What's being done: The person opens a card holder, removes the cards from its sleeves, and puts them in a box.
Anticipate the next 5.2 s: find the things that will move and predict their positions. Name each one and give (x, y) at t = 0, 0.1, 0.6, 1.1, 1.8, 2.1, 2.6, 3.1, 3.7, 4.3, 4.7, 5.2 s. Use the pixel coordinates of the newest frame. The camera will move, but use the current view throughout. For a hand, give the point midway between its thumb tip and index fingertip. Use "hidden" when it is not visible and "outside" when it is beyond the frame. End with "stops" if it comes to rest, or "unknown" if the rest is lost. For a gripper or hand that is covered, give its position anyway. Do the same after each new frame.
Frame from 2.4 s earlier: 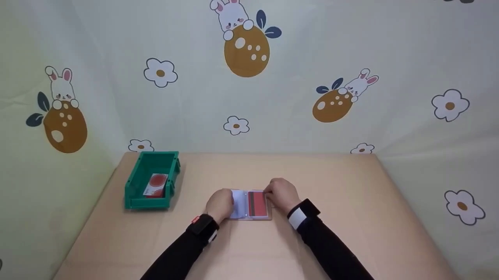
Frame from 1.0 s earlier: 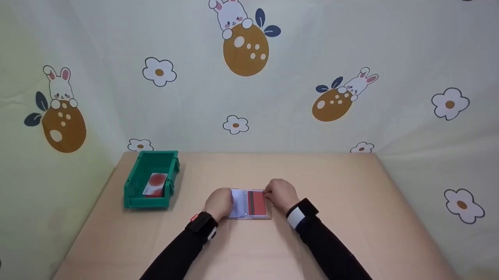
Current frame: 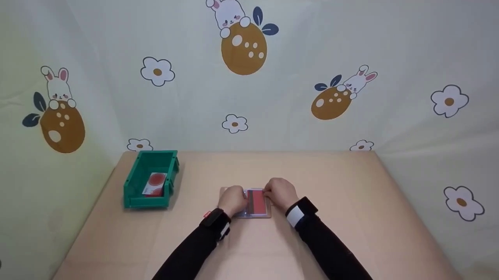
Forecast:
red card with black stripe: (257, 202) (257, 202) (256, 202) (256, 202) (251, 201) (246, 199) (244, 195) (243, 191) (242, 189) (231, 189) (208, 184) (169, 174)
left hand: (240, 204) (239, 204) (240, 203) (243, 203) (236, 202) (231, 200) (228, 197) (226, 194) (227, 192) (216, 192) (194, 187) (156, 179)

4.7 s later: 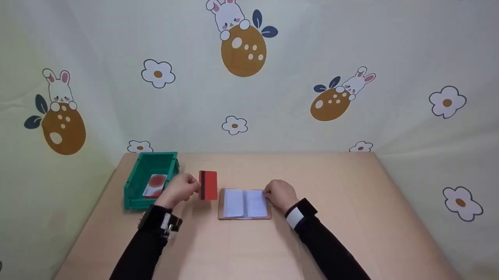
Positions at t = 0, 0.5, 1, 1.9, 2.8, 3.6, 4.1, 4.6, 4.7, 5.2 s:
red card with black stripe: (208, 185) (170, 175) (152, 174) (155, 186) stops
left hand: (195, 188) (156, 180) (137, 179) (141, 180) (203, 192) (222, 202) stops

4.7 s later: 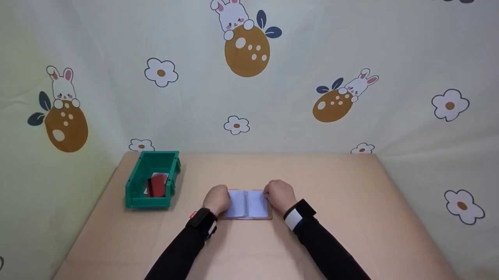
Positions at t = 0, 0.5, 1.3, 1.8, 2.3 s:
right hand: (261, 197) (257, 199) (249, 204) (251, 201) unknown

